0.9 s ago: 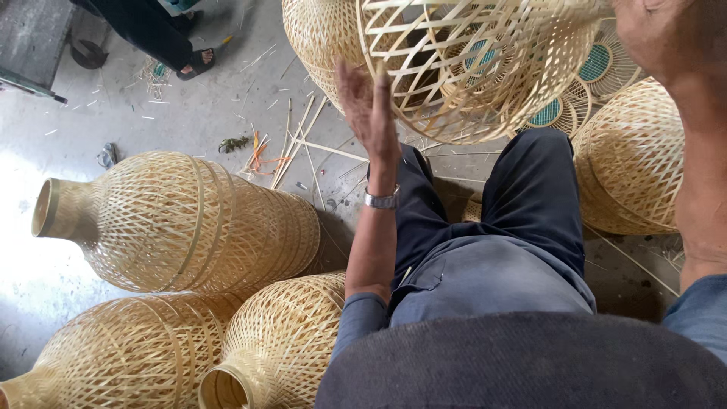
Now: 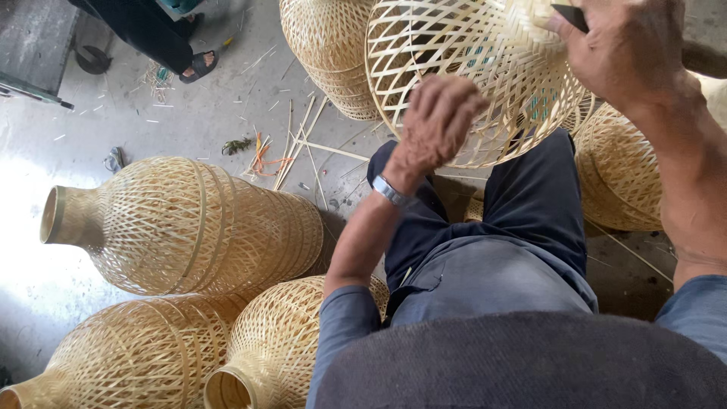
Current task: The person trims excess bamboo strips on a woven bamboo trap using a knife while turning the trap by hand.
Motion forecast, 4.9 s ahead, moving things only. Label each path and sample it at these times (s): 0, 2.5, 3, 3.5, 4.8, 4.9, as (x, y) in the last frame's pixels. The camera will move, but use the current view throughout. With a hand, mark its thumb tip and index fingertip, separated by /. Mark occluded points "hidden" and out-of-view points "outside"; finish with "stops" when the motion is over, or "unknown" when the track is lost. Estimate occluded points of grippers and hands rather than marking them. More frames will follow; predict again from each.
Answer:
woven bamboo trap: (483, 70) hidden outside hidden outside outside
green-handled scissors: hidden outside outside outside (503, 79) (503, 80)
wooden-handled knife: (636, 40) hidden hidden hidden outside outside
left hand: (477, 103)/(486, 91) (466, 104)/(465, 96) (674, 130)/(658, 115) (716, 104)/(721, 113) (434, 118)/(438, 117) (436, 118)/(440, 119)

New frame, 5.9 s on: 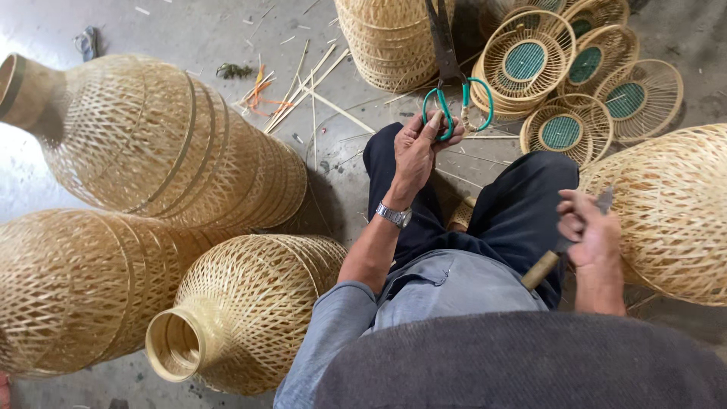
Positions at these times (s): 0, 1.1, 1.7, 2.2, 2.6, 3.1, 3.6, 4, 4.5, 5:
woven bamboo trap: (389, 11) (389, 11) (389, 11) (389, 11) (389, 11) (389, 11) (389, 11) (227, 34) outside outside
green-handled scissors: (451, 82) (419, 135) (360, 143) (144, 295) (168, 345) outside stops
wooden-handled knife: (570, 239) (466, 160) (429, 152) (421, 161) (424, 179) (420, 191) (321, 77) (302, 15) outside outside
left hand: (433, 119)/(443, 117) (414, 170)/(419, 156) (374, 176)/(371, 156) (169, 297)/(157, 291) (189, 334)/(191, 323) (319, 212)/(293, 205) (326, 205)/(310, 210) (324, 200)/(310, 203) (321, 182)/(309, 182) (330, 173)/(319, 174)
right hand: (580, 192)/(562, 195) (447, 160)/(444, 156) (414, 153)/(410, 154) (406, 161)/(407, 162) (405, 174)/(405, 174) (397, 179)/(394, 183) (312, 85)/(315, 72) (287, 23)/(286, 14) outside outside

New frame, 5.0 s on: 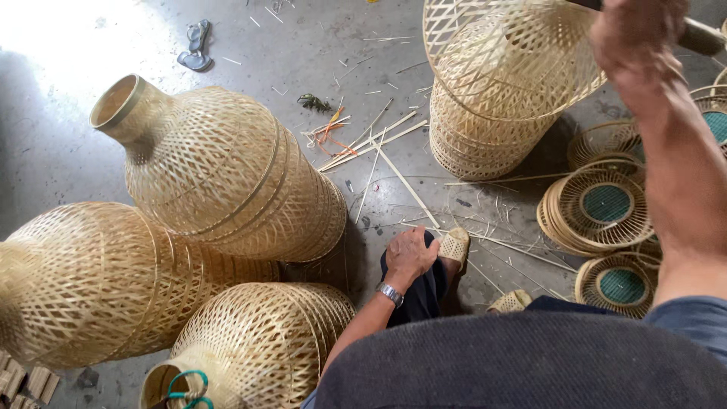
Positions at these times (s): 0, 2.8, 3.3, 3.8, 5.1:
woven bamboo trap: (523, 48) outside outside outside hidden
wooden-handled knife: (647, 20) hidden hidden hidden outside
left hand: (438, 242)/(423, 233) (478, 277)/(539, 273) (486, 262)/(535, 262) (447, 250)/(493, 243) (398, 242)/(428, 226)

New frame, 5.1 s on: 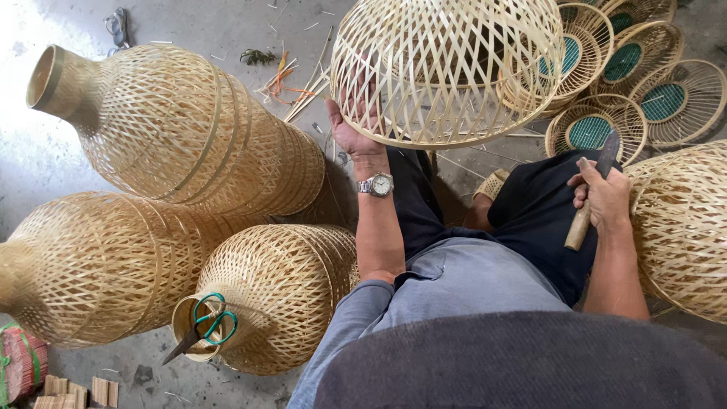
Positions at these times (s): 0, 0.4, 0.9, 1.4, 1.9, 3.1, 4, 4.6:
woven bamboo trap: (446, 62) (451, 65) (448, 65) (443, 65) (443, 63) (470, 109) (468, 136) (468, 128)
wooden-handled knife: (593, 190) (595, 193) (592, 188) (567, 136) (552, 142) (594, 85) (596, 131) (595, 115)
left hand: (326, 100)/(345, 71) (325, 99)/(342, 67) (324, 98)/(343, 64) (316, 99)/(334, 67) (321, 101)/(339, 65) (354, 148)/(396, 122) (363, 149)/(418, 133) (352, 155)/(432, 132)
right hand: (583, 161)/(578, 165) (584, 163)/(582, 168) (578, 158)/(575, 158) (544, 122)/(575, 81) (553, 107)/(552, 100) (552, 113)/(591, 101) (558, 143)/(589, 150) (561, 134)/(586, 139)

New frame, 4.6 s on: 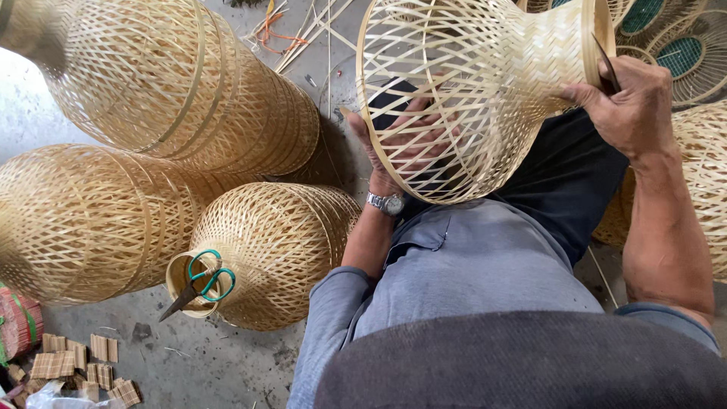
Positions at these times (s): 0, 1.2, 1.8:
wooden-handled knife: (610, 73) (621, 67) (626, 72)
left hand: (344, 120)/(432, 93) (346, 118)/(436, 82) (371, 105)/(420, 85)
right hand: (571, 94)/(597, 99) (573, 90)/(580, 89) (575, 94)/(583, 92)

